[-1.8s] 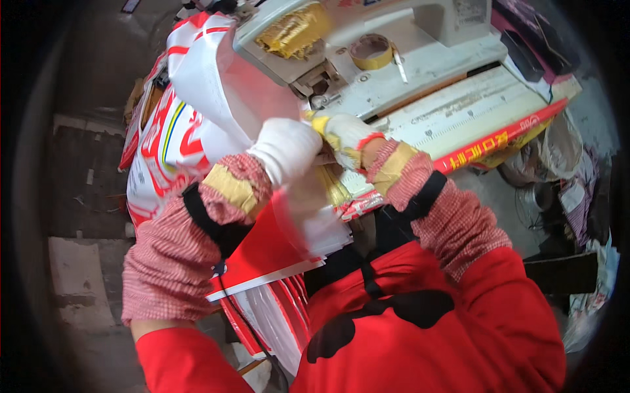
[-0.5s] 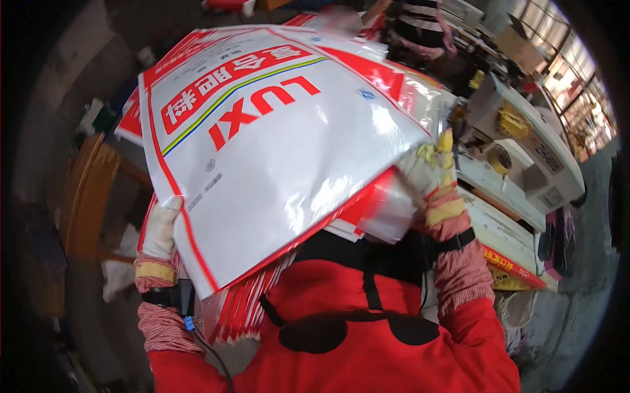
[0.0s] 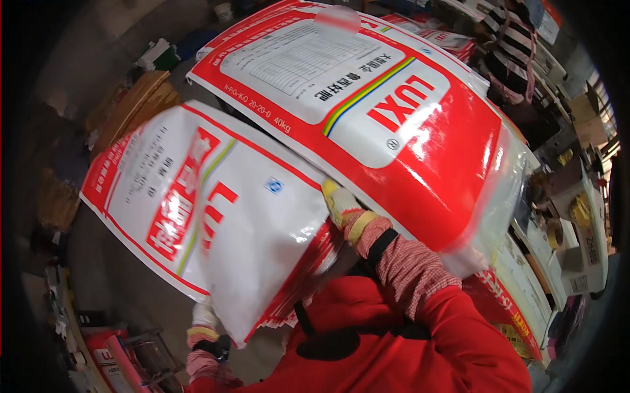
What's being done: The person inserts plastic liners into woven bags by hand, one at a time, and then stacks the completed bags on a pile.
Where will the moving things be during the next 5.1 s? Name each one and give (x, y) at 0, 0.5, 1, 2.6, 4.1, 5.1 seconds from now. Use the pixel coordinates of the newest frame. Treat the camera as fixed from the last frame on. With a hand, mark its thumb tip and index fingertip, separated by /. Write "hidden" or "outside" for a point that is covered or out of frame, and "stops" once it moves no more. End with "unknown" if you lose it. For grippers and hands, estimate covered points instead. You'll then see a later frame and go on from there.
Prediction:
red and white woven bag with liner: (212, 206) (247, 219) (328, 286) stops
red and white woven bag with liner: (369, 113) (369, 113) (369, 113) (347, 114) (344, 122) (345, 184)
left hand: (208, 295)/(213, 292) (218, 298)/(216, 295) (417, 238)/(418, 217) (404, 307)/(410, 303) (564, 84)/(560, 73) (526, 141)/(525, 138)
right hand: (335, 169)/(319, 164) (311, 233)/(307, 230) (385, 303)/(376, 295) (492, 139)/(487, 138) (447, 263)/(443, 251) (498, 270)/(496, 259)

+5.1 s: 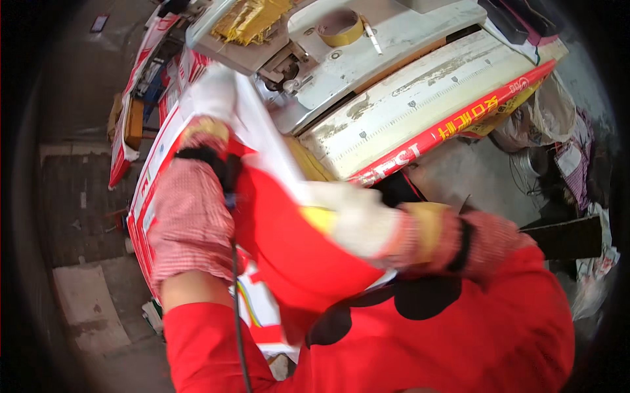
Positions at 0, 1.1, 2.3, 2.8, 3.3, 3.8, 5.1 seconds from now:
red and white woven bag with liner: (271, 236) (254, 193) (225, 174) (213, 161) (196, 154) (203, 149) (133, 128)
left hand: (220, 72)/(220, 68) (204, 69)/(204, 66) (270, 312)/(263, 309) (280, 244)/(280, 223) (300, 261)/(303, 258) (323, 296)/(314, 290) (200, 209)/(198, 215)
right hand: (316, 210)/(307, 202) (315, 149)/(315, 151) (304, 140)/(308, 138) (309, 163)/(314, 157) (293, 165)/(299, 160) (290, 160)/(293, 155) (259, 153)/(242, 123)

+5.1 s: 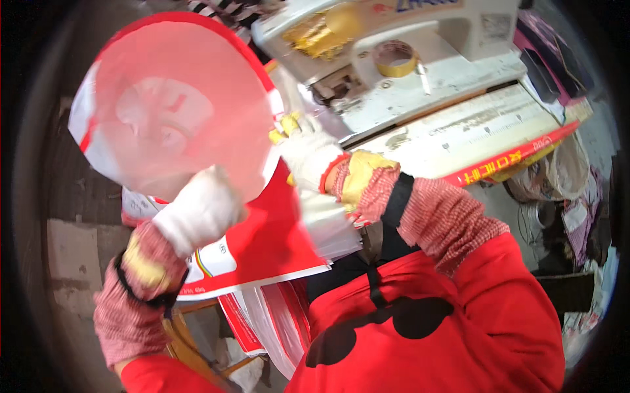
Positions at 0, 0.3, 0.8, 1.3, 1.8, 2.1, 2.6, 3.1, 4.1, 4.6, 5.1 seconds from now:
red and white woven bag with liner: (172, 108) (156, 133) (228, 247) (231, 322) (272, 333) (274, 324) (266, 334) stops
red and white woven bag with liner: (246, 246) (246, 246) (246, 246) (246, 246) (246, 246) (246, 246) (246, 246) (231, 215) (214, 216) (234, 241) (238, 238)
left hand: (227, 205)/(224, 210) (101, 226)/(103, 224) (214, 324)/(222, 316) (249, 376)/(255, 373) (324, 375)/(330, 373) (317, 372)/(323, 373) (295, 261)/(270, 253) (301, 226)/(298, 225) (281, 300)/(275, 295) (233, 123)/(227, 100) (256, 165)/(261, 162)
right hand: (292, 163)/(281, 130) (252, 199)/(255, 195) (302, 343)/(295, 340) (240, 243)/(237, 240) (285, 276)/(289, 272) (292, 287)/(299, 288) (319, 321)/(321, 315) (329, 221)/(333, 204) (250, 190)/(239, 184) (230, 195)/(225, 171) (258, 204)/(243, 196)

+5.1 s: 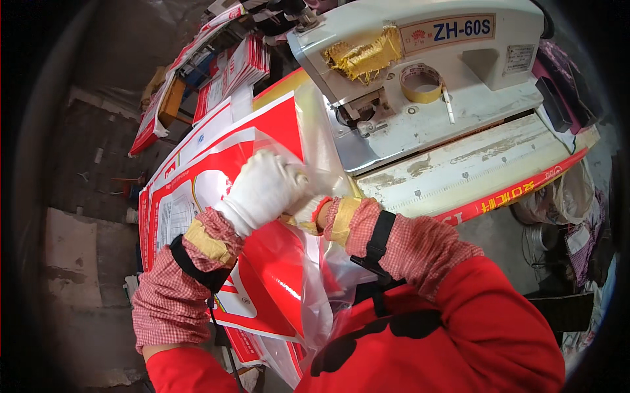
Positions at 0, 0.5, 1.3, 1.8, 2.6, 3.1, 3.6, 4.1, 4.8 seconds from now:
red and white woven bag with liner: (251, 251) (250, 229) (273, 240) (264, 244) (326, 244) (320, 237) (291, 206) (248, 219) (253, 179)
left hand: (280, 180)/(285, 177) (225, 86)/(225, 82) (227, 81)/(224, 75) (215, 68)/(206, 67) (331, 112)/(330, 110) (314, 101)/(320, 96) (289, 91)/(296, 87) (391, 198)/(417, 195) (385, 324)/(383, 320)
right hand: (276, 218)/(260, 208) (255, 241)/(258, 235) (351, 204)/(357, 167) (285, 239)/(286, 219) (414, 253)/(411, 230) (399, 239)/(388, 217) (351, 140)/(350, 136) (349, 144)/(346, 140) (360, 243)/(358, 235)

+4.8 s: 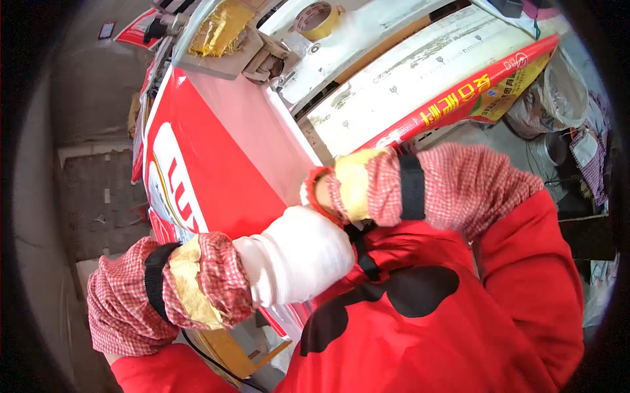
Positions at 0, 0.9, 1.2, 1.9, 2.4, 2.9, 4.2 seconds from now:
red and white woven bag with liner: (222, 162) (205, 186) (169, 130) (189, 151) (212, 160) (201, 181) (136, 155)
left hand: (323, 265)/(320, 261) (319, 257)/(313, 258) (251, 208)/(248, 195) (254, 245)/(255, 240) (311, 282)/(321, 265) (209, 146)/(207, 142) (119, 248)/(119, 244)
right hand: (313, 190)/(310, 182) (308, 150)/(309, 131) (292, 142)/(289, 130) (303, 99)/(299, 112) (309, 157)/(298, 163) (246, 164)/(242, 160) (228, 137)/(225, 127)

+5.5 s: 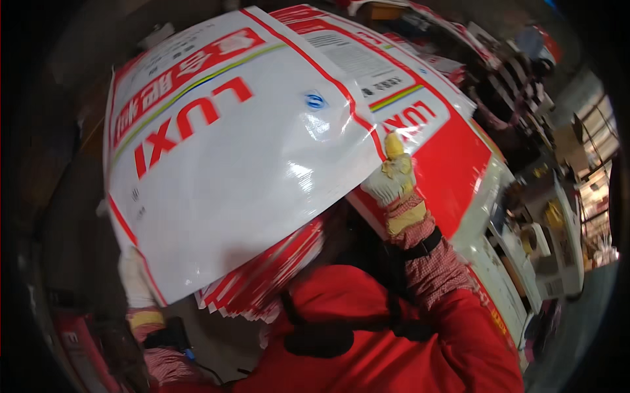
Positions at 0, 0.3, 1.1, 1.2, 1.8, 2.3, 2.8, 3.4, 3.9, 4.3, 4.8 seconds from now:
red and white woven bag with liner: (236, 147) (203, 183) (255, 200) (238, 218) (403, 272) stops
red and white woven bag with liner: (413, 123) (413, 123) (413, 123) (413, 123) (413, 123) (419, 157) (428, 153) (412, 130) (408, 126) (394, 160) (379, 159)
left hand: (139, 235)/(148, 230) (206, 289)/(210, 294) (218, 287)/(216, 290) (210, 280)/(205, 279) (396, 257)/(408, 242) (431, 262)/(438, 255) (459, 253)/(468, 252) (471, 193)/(465, 190) (409, 249)/(413, 247) (493, 209)/(513, 207) (517, 163)/(517, 159)
right hand: (392, 143)/(368, 136) (334, 175)/(325, 176) (336, 201)/(329, 201) (320, 256)/(313, 252) (437, 285)/(438, 276) (441, 269)/(434, 272) (506, 251)/(480, 238) (470, 215)/(462, 223) (492, 173)/(491, 164) (485, 177)/(482, 165) (443, 184)/(444, 168)

